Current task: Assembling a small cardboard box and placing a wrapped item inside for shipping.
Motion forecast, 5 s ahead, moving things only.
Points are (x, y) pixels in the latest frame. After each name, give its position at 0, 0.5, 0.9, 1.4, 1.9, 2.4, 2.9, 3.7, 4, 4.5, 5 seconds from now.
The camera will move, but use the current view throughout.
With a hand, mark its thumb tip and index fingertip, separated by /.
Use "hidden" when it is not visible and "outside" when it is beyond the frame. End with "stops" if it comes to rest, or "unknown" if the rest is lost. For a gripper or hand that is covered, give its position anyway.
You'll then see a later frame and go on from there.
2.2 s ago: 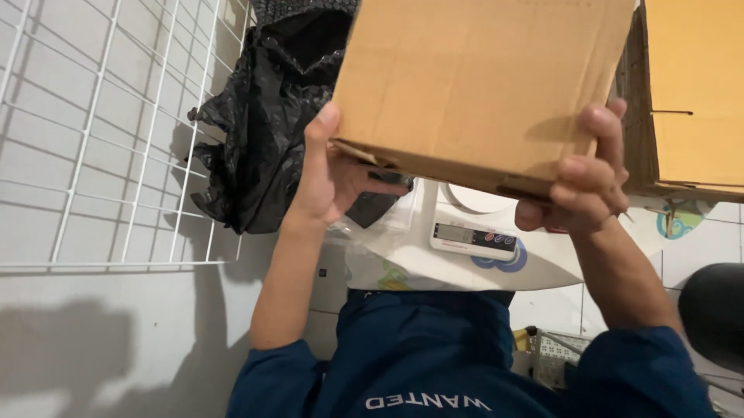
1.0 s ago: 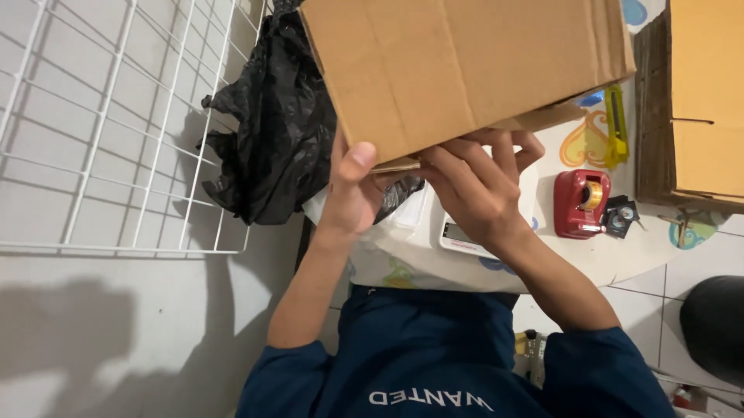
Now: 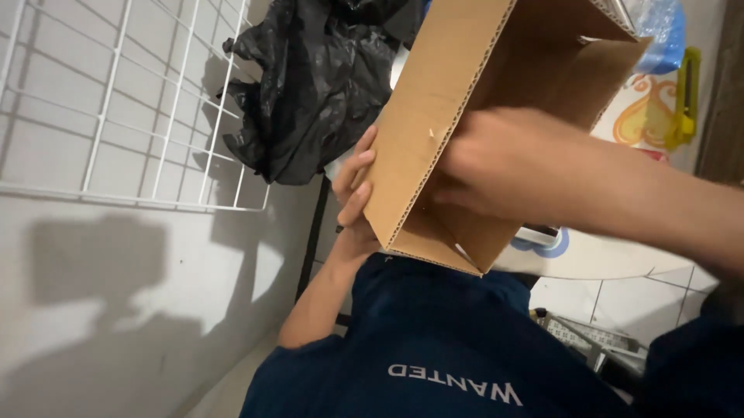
small cardboard box: (494, 128) (457, 110) (458, 112) (447, 116) (447, 115) (450, 118) (459, 110) (361, 141) (382, 133) (387, 120) (396, 113)
left hand: (416, 188)/(368, 188) (436, 198)/(373, 154) (437, 125)/(397, 81) (398, 106)/(393, 96) (395, 112)/(392, 106) (395, 191)/(345, 144) (359, 175)/(381, 164) (327, 171)/(359, 154) (326, 191)/(348, 178) (331, 157)/(365, 140) (336, 152)/(375, 135)
right hand: (425, 194)/(419, 163) (424, 151)/(424, 154) (416, 178)/(420, 156) (402, 186)/(402, 142) (396, 171)/(404, 146) (403, 164)/(416, 160) (495, 136)/(510, 105) (422, 149)/(405, 72) (433, 142)/(420, 61) (437, 137)/(432, 47) (447, 130)/(441, 54)

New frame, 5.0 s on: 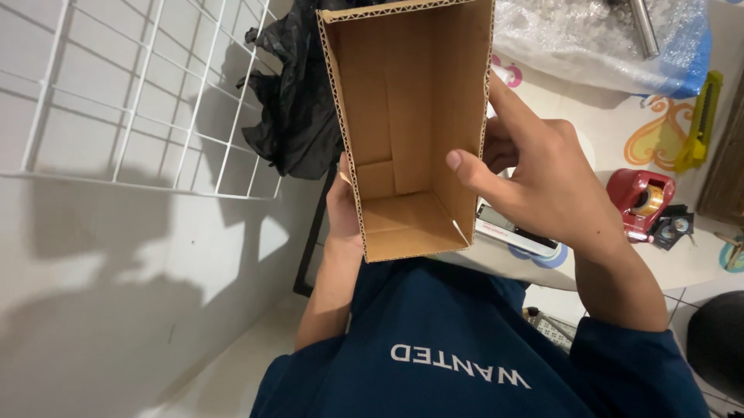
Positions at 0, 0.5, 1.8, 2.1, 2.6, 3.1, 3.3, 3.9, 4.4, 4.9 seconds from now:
small cardboard box: (407, 128) (448, 64) (453, 61) (449, 61) (442, 57) (442, 56) (446, 55) (445, 57) (439, 58) (468, 76)
left hand: (346, 155)/(385, 142) (428, 157)/(346, 103) (455, 171)/(444, 102) (445, 166)/(437, 111) (457, 155)/(427, 132) (424, 160)/(418, 149) (428, 157)/(403, 121) (439, 127)/(380, 62) (440, 132)/(352, 66) (461, 170)/(397, 91)
right hand: (454, 155)/(455, 80) (550, 154)/(574, 50) (461, 137)/(464, 66) (456, 140)/(471, 81) (457, 142)/(470, 104) (439, 141)/(456, 92) (435, 138)/(438, 81) (463, 121)/(468, 22) (497, 69)/(481, 13) (531, 30)/outside

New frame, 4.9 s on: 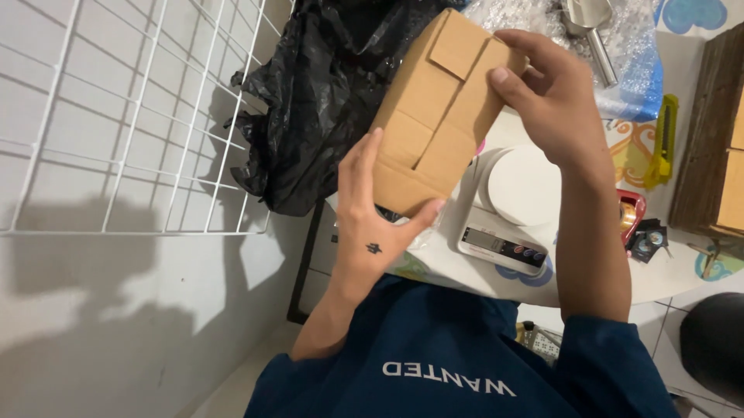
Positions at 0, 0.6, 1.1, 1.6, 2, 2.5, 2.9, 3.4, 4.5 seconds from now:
small cardboard box: (442, 114) (505, 92) (564, 80) (616, 25) (625, 6) (613, 9) (603, 8) (562, 44) (417, 157)
left hand: (442, 201)/(376, 131) (439, 171)/(357, 104) (491, 125)/(422, 37) (536, 55)/outside (521, 54)/outside (509, 50)/outside (526, 38)/outside (490, 64)/outside (405, 100)/(404, 85)
right hand: (496, 70)/(498, 38) (616, 94)/(640, 47) (669, 140)/(676, 116) (704, 81)/(701, 63) (706, 82)/(701, 59) (690, 87)/(691, 62) (679, 98)/(685, 71) (625, 153)/(693, 52) (448, 145)/(456, 126)

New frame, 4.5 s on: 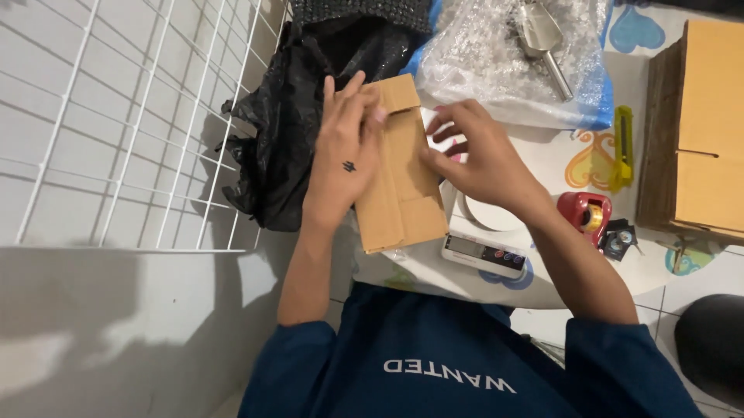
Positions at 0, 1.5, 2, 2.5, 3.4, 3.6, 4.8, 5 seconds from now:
left hand: (381, 113)/(380, 101) (398, 158)/(435, 129) (428, 167)/(419, 153) (452, 174)/(440, 161) (450, 184)/(448, 175) (450, 186)/(444, 168) (343, 193)/(290, 145) (339, 187)/(289, 136)
right hand: (423, 153)/(430, 136) (469, 151)/(442, 100) (487, 127)/(444, 123) (488, 169)/(470, 156) (466, 158)/(454, 115) (449, 151)/(440, 108) (475, 166)/(477, 115) (481, 166)/(481, 118)

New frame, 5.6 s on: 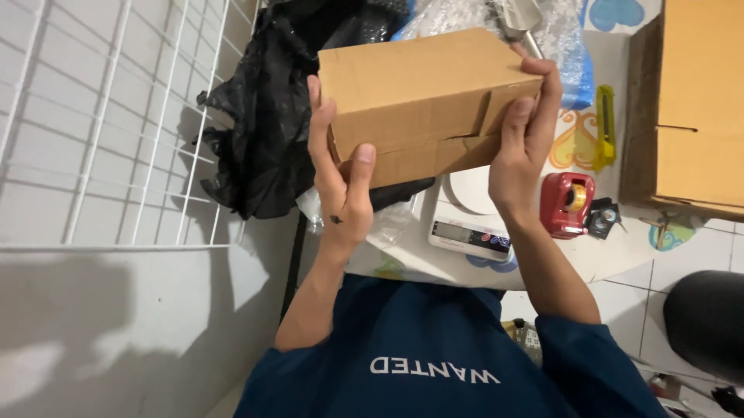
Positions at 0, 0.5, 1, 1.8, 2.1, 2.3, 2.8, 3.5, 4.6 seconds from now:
small cardboard box: (428, 107) (405, 70) (281, 147) (264, 165) (271, 166) (279, 162) (434, 154) (412, 179) (402, 151)
black plastic-wrapped item: (401, 192) (401, 192) (401, 192) (369, 186) (379, 186) (407, 164) (526, 145) (386, 153) (393, 174)
left hand: (363, 147)/(329, 101) (317, 126)/(296, 69) (341, 210)/(341, 209) (352, 215)/(322, 229) (358, 217)/(303, 238) (373, 219)/(299, 244) (439, 229)/(363, 198) (411, 220)/(382, 207) (385, 230)/(356, 207)
right hand: (527, 97)/(523, 69) (515, 103)/(519, 83) (412, 172)/(399, 132) (381, 200)/(369, 163) (377, 190)/(379, 172) (413, 164)/(412, 150) (522, 148)/(518, 125) (415, 159)/(398, 145) (415, 168)/(409, 155)

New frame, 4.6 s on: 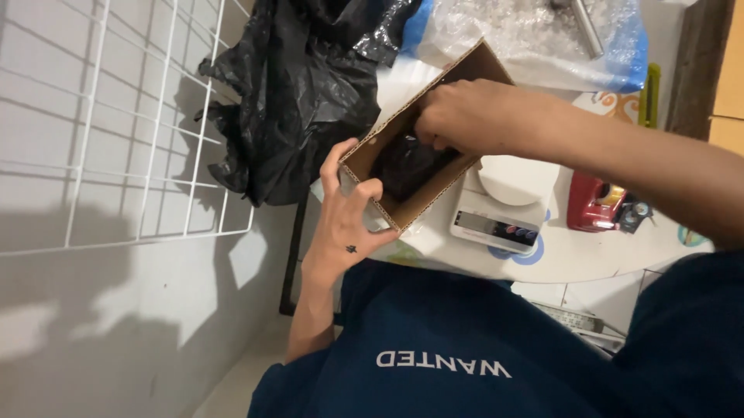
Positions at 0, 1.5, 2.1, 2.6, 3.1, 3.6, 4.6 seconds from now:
black plastic-wrapped item: (413, 160) (416, 139) stops
small black sticker: hidden hidden (682, 210) (627, 184) (536, 158) (431, 134) (414, 146)
left hand: (403, 222)/(374, 199) (650, 240)/(651, 233) (657, 246)/(647, 228) (628, 178)/(626, 185) (533, 176)/(524, 151) (404, 205)/(420, 197) (423, 227)/(382, 184)
right hand: (437, 153)/(429, 138) (704, 237)/(711, 225) (674, 214)/(686, 215) (630, 185)/(620, 186) (541, 157)/(532, 157) (437, 126)/(429, 125) (463, 183)/(436, 144)

